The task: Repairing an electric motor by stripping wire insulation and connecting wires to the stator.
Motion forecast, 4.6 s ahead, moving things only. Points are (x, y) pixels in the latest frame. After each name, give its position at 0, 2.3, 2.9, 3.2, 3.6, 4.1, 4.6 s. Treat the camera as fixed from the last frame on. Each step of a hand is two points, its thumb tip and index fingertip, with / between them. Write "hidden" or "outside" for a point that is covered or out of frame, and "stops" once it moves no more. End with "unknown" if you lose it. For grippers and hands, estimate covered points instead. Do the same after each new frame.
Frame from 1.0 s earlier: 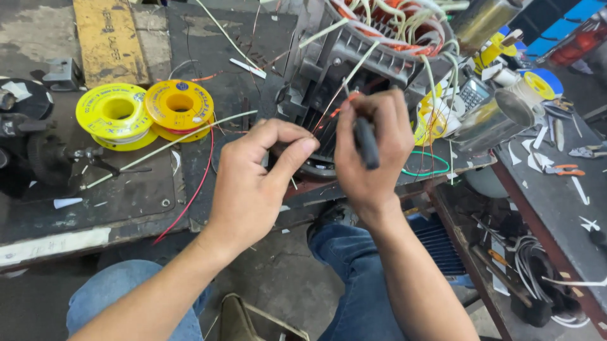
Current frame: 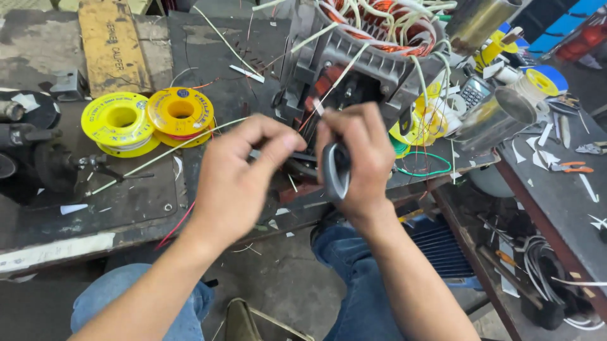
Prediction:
black-handled scissors: (337, 169) (409, 95) (440, 206) (407, 215) (362, 222) (353, 224) (362, 219)
grey finned motor stator: (358, 76) (337, 100) (354, 79) (354, 83) (354, 83) (349, 84) (365, 86)
black square turntable plate: (308, 163) (308, 163) (308, 163) (308, 163) (308, 163) (374, 162) (372, 167)
small scraping blade: (319, 107) hidden hidden (391, 165) (334, 185) (320, 189) (323, 189)
sleeved copper lead wire: (318, 106) hidden (297, 56) stops
sleeved copper lead wire: (424, 114) (424, 114) (424, 114) (424, 114) (424, 114) (424, 114) (363, 125)
left hand: (293, 138)/(298, 146) outside/(336, 14) (300, 166)/(296, 151) (258, 139)/(241, 137) (335, 129)/(336, 117) (346, 117)/(347, 118) (345, 128)/(345, 126)
right hand: (324, 122)/(324, 116) (409, 29)/(384, 39) (434, 162)/(416, 159) (393, 181)/(383, 180) (338, 201)/(335, 211) (319, 206)/(323, 222) (325, 209)/(327, 223)

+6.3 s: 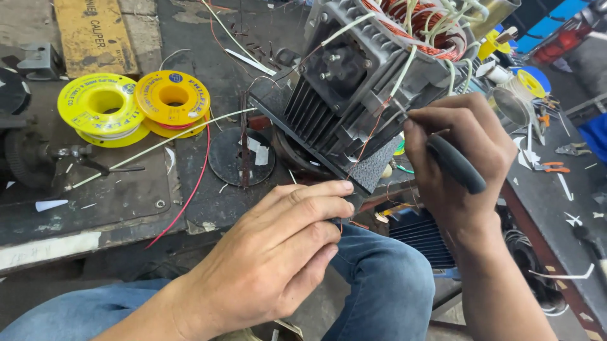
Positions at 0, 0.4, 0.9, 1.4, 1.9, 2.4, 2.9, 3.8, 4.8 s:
black-handled scissors: (451, 163) (464, 167) (429, 156) (378, 231) (368, 265) (369, 303) (351, 296) (389, 158) (367, 224)
small scraping blade: (400, 108) (411, 115) (394, 111) (337, 168) (327, 201) (317, 235) (308, 228) hidden (335, 183)
sleeved copper lead wire: (370, 134) (370, 145) (370, 157) (361, 147) (345, 150) (353, 163) (347, 157) (345, 164) (342, 166)
left hand: (338, 244)/(337, 243) (327, 267)/(336, 265) (329, 280)/(347, 270) (298, 264)/(312, 259) (284, 273)/(303, 249) (299, 309)/(313, 268) (290, 297)/(301, 269) (324, 290)/(306, 251) (317, 282)/(305, 249)
right hand: (409, 116)/(411, 120) (417, 117)/(420, 123) (397, 119)/(398, 121) (349, 179)/(349, 175) (337, 214)/(334, 206) (332, 249)/(329, 235) (336, 249)/(330, 223) (387, 145)/(387, 135) (344, 223)/(339, 198)

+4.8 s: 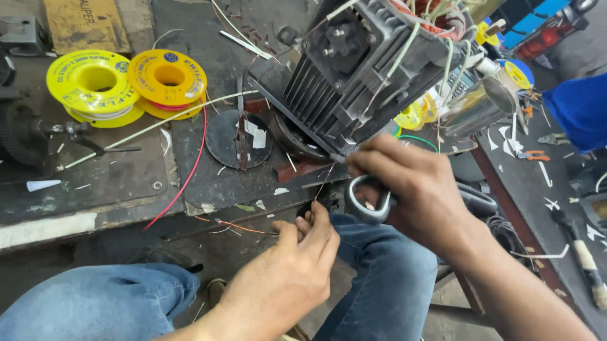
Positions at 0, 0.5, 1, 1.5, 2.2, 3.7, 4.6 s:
black-handled scissors: (372, 197) (400, 243) (365, 251) (303, 256) (377, 145) (389, 245) (422, 108)
small scraping blade: (340, 158) (339, 167) (339, 175) (281, 188) hidden (347, 167) (378, 69)
sleeved copper lead wire: (346, 142) (348, 129) (339, 129) (330, 124) (326, 127) (336, 131) (338, 134)
left hand: (319, 258)/(307, 227) (272, 235)/(275, 222) (258, 237)/(259, 223) (253, 229)/(255, 214) (250, 229)/(254, 216) (270, 243)/(273, 238) (285, 249)/(293, 246)
right hand: (350, 195)/(343, 173) (373, 172)/(379, 166) (336, 193)/(340, 189) (305, 204)/(302, 185) (367, 96)/(371, 95) (347, 192)/(352, 181) (381, 89)/(379, 97)

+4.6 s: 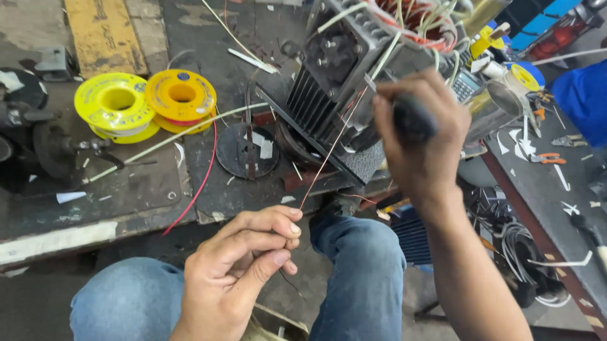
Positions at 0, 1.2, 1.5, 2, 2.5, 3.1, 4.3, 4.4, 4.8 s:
black-handled scissors: (414, 118) (340, 236) (348, 237) (367, 208) (357, 187) (391, 198) (333, 255) (351, 203) (377, 151)
small scraping blade: (371, 84) (321, 165) (321, 174) (339, 149) (316, 151) (341, 168) (303, 181) (334, 129) (372, 93)
sleeved copper lead wire: (334, 145) (333, 140) (337, 145) (342, 139) (316, 136) (338, 137) (331, 137) (329, 142) (331, 147)
left hand: (287, 252)/(294, 250) (283, 249)/(290, 247) (288, 252)/(296, 246) (292, 258)/(297, 252) (271, 237)/(273, 227) (277, 229)/(294, 229) (287, 238)/(293, 238) stops
right hand: (374, 102)/(372, 109) (329, 219)/(324, 182) (333, 215)/(325, 189) (355, 169)/(352, 160) (321, 168)/(323, 140) (349, 181)/(347, 165) (323, 192)/(327, 176) (348, 154)/(348, 142) (373, 119)/(375, 108)

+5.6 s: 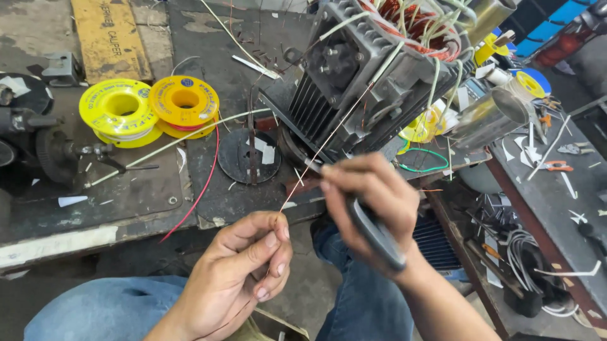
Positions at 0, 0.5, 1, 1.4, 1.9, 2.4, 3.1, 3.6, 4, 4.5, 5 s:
black-handled scissors: (374, 232) (363, 233) (337, 243) (372, 196) (360, 197) (353, 200) (329, 236) (338, 190) (383, 132) (412, 135) (362, 214)
small scraping blade: (314, 167) (309, 168) (304, 169) (335, 157) (318, 174) (316, 171) (305, 167) (325, 120) (369, 84) (369, 91) (310, 158)
sleeved copper lead wire: (324, 145) (322, 146) (323, 146) (330, 146) (334, 139) (333, 144) (323, 141) (321, 132) (320, 143) (318, 144) (316, 140)
left hand: (278, 239)/(285, 239) (277, 234)/(285, 234) (281, 239)/(294, 238) (309, 240)/(318, 231) (314, 244)/(321, 225) (305, 241)/(308, 223) (268, 211)/(278, 210) (261, 206)/(271, 204) stops
right hand: (333, 165)/(334, 170) (319, 186)/(320, 183) (320, 181)/(321, 175) (338, 172)/(341, 153) (327, 184)/(320, 171) (323, 181)/(317, 169) (326, 193)/(322, 179) (338, 132)/(340, 126) (372, 101)/(376, 103) (374, 102)/(377, 104) (324, 169)/(324, 171)

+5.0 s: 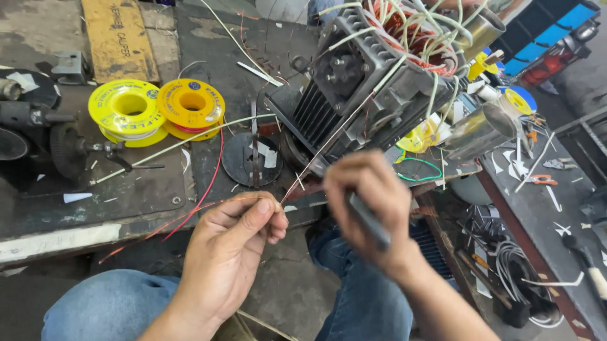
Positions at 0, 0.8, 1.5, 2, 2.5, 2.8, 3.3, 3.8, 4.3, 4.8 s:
black-handled scissors: (367, 220) (377, 174) (392, 153) (406, 142) (416, 157) (422, 160) (402, 266) (361, 216) (379, 166) (401, 144)
small scraping blade: (320, 166) (349, 124) (373, 105) (375, 95) (386, 109) (385, 120) (369, 189) (342, 145) (371, 104) (377, 98)
sleeved copper lead wire: (324, 149) (326, 151) (339, 158) (328, 143) (331, 116) (315, 130) (350, 151) (335, 147) (335, 150) (328, 147)
left hand: (268, 209)/(278, 208) (283, 220)/(288, 218) (305, 234)/(305, 234) (281, 214)/(283, 212) (245, 75)/(249, 72) (236, 155)/(245, 140) (308, 219)/(302, 247) (291, 212)/(294, 231) (282, 206)/(291, 223) (274, 204)/(282, 222)
right hand: (332, 176)/(332, 178) (350, 144)/(351, 146) (376, 137)/(373, 123) (379, 107)/(379, 95) (392, 122)/(389, 109) (394, 132)/(391, 119) (389, 222)/(389, 202) (357, 166)/(356, 149) (376, 124)/(377, 116) (380, 118)/(379, 114)

